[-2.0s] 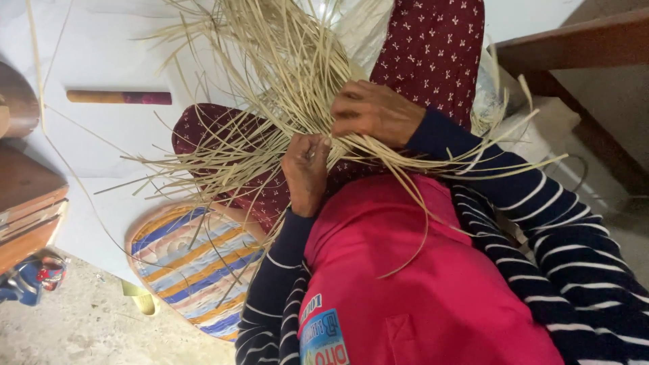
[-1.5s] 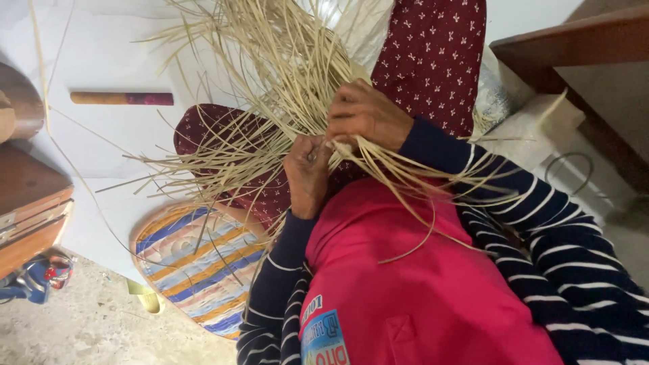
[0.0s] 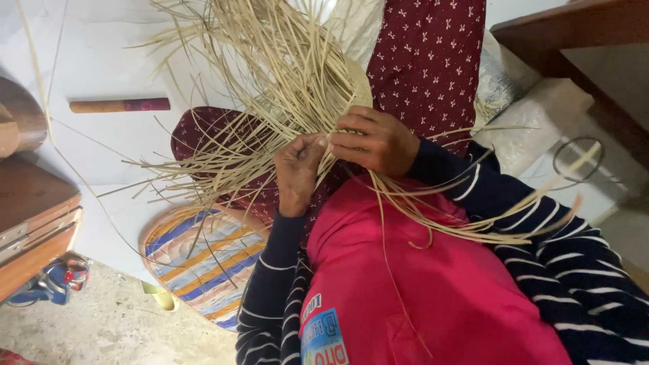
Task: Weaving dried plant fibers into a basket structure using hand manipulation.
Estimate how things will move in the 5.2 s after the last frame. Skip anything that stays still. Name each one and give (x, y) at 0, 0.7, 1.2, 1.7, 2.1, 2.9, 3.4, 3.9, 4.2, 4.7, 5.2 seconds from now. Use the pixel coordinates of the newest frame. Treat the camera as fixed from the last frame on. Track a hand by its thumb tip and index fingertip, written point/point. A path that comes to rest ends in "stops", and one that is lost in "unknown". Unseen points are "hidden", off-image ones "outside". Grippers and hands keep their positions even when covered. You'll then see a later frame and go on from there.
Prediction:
left hand: (324, 139)/(328, 137) (326, 142)/(327, 144) (328, 140)/(331, 141) (326, 141)/(324, 140) (324, 139)/(324, 143) (337, 140)/(334, 149) (329, 139)/(329, 153) (325, 136)/(331, 143) (334, 138)/(333, 142) (335, 139)/(335, 140) (341, 133)/(334, 132)
right hand: (328, 149)/(329, 146) (327, 136)/(329, 133) (329, 149)/(338, 147) (334, 132)/(328, 126) (324, 139)/(326, 132) (322, 132)/(333, 129) (336, 151)/(338, 140) (354, 156)/(336, 140) (340, 143)/(341, 138) (337, 128)/(336, 104) (325, 128)/(339, 125)

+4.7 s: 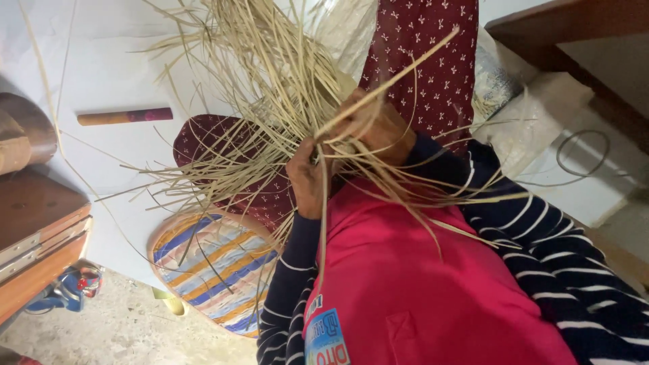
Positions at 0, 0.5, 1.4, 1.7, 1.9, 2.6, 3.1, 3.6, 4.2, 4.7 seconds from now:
left hand: (333, 142)/(333, 142) (338, 135)/(331, 135) (341, 136)/(338, 136) (336, 123)/(333, 146) (335, 134)/(325, 149) (331, 131)/(335, 142) (330, 129)/(330, 134) (333, 127)/(333, 124) stops
right hand: (335, 130)/(333, 106) (323, 131)/(337, 127) (335, 132)/(334, 128) (342, 147)/(341, 139) (339, 136)/(339, 134) (338, 127)/(338, 126) (334, 122)/(331, 116) (351, 137)/(346, 131) (351, 83)/(337, 83) (337, 107)/(338, 108)

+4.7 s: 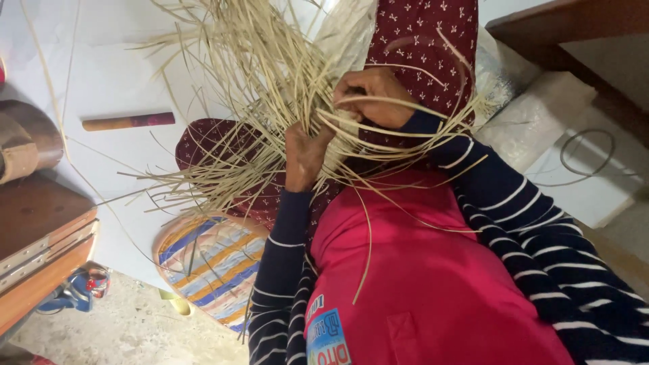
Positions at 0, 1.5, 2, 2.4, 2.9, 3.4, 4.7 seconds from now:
partly woven straw basket with loose fibers: (294, 91) (295, 89) (298, 94) (300, 98) (301, 94) (302, 96) (308, 94)
left hand: (337, 126)/(330, 125) (338, 118)/(325, 137) (335, 108)/(318, 136) (331, 105)/(330, 110) (334, 99)/(318, 97) (342, 112)/(336, 100) (342, 110)/(336, 111)
right hand: (338, 106)/(339, 107) (328, 105)/(331, 109) (337, 144)/(331, 134) (480, 101)/(472, 61) (349, 154)/(345, 111) (356, 107)/(338, 94) (289, 226)/(298, 213)

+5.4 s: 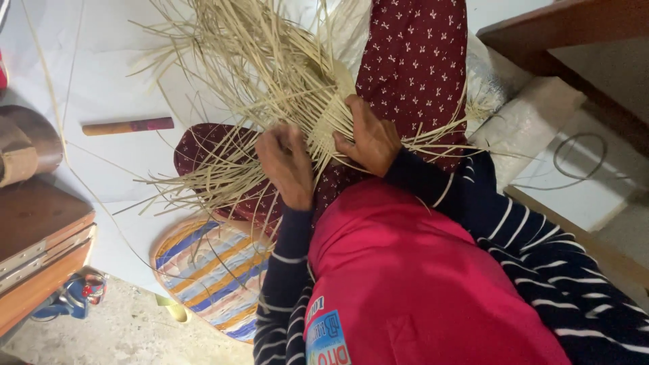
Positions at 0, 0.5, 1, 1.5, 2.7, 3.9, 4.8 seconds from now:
left hand: (297, 127)/(291, 132) (334, 101)/(325, 105) (309, 139)/(309, 135) (319, 138)/(315, 132) (316, 145)/(314, 147) (315, 152)/(310, 151) (315, 156)/(309, 155)
right hand: (337, 135)/(346, 100) (342, 133)/(346, 102) (338, 132)/(348, 104) (336, 132)/(348, 113) (342, 139)/(324, 96) (344, 136)/(312, 113) (326, 132)/(328, 138)

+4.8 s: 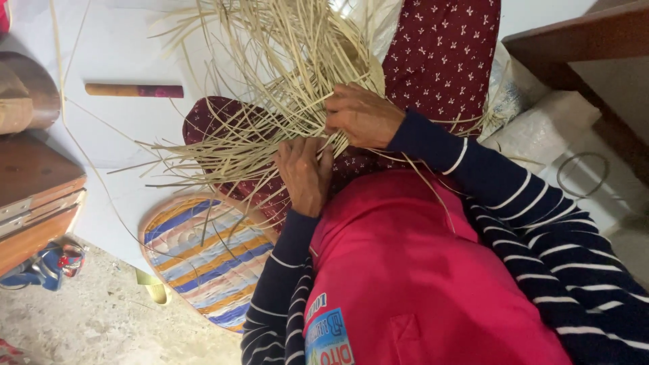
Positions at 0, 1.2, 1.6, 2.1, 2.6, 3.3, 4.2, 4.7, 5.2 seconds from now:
partly woven straw basket with loose fibers: (321, 81) (326, 78) (324, 78) (325, 79) (325, 78) (327, 81) (336, 82) (328, 78) (327, 88)
left hand: (329, 145)/(323, 144) (322, 140)/(321, 141) (304, 131)/(310, 125) (329, 125)/(332, 125) (334, 125)/(337, 133) (335, 125)/(336, 133) (346, 131)/(344, 139) (340, 139)/(335, 130) (367, 58)/(352, 5)
right hand: (342, 122)/(344, 129) (336, 124)/(333, 117) (338, 125)/(328, 121) (332, 122)/(342, 118) (336, 111)/(331, 105) (346, 107)/(340, 104) (553, 58)/(540, 56) (360, 119)/(385, 95) (358, 139)/(365, 137)

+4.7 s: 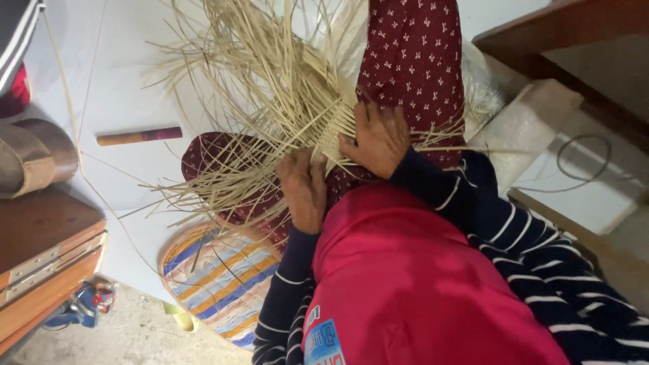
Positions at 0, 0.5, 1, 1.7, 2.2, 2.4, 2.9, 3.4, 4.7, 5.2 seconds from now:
partly woven straw basket with loose fibers: (304, 101) (308, 109) (298, 124) (293, 108) (293, 111) (295, 112) (297, 111) (297, 113) (292, 117) (292, 118)
left hand: (321, 156)/(317, 148) (342, 76)/(318, 33) (188, 92)/(187, 100) (318, 123)/(314, 125) (308, 153)/(307, 157) (311, 155)/(310, 156) (316, 153)/(316, 154) (312, 151)/(311, 151) (316, 152)/(318, 153) (319, 151)/(321, 149)
right hand: (341, 134)/(362, 108) (345, 152)/(351, 149) (346, 151)/(354, 136) (337, 151)/(351, 141) (338, 147)/(349, 134) (341, 148)/(351, 134) (343, 173)/(353, 171) (381, 111)/(371, 98) (314, 148)/(319, 141) (322, 158)/(321, 155)

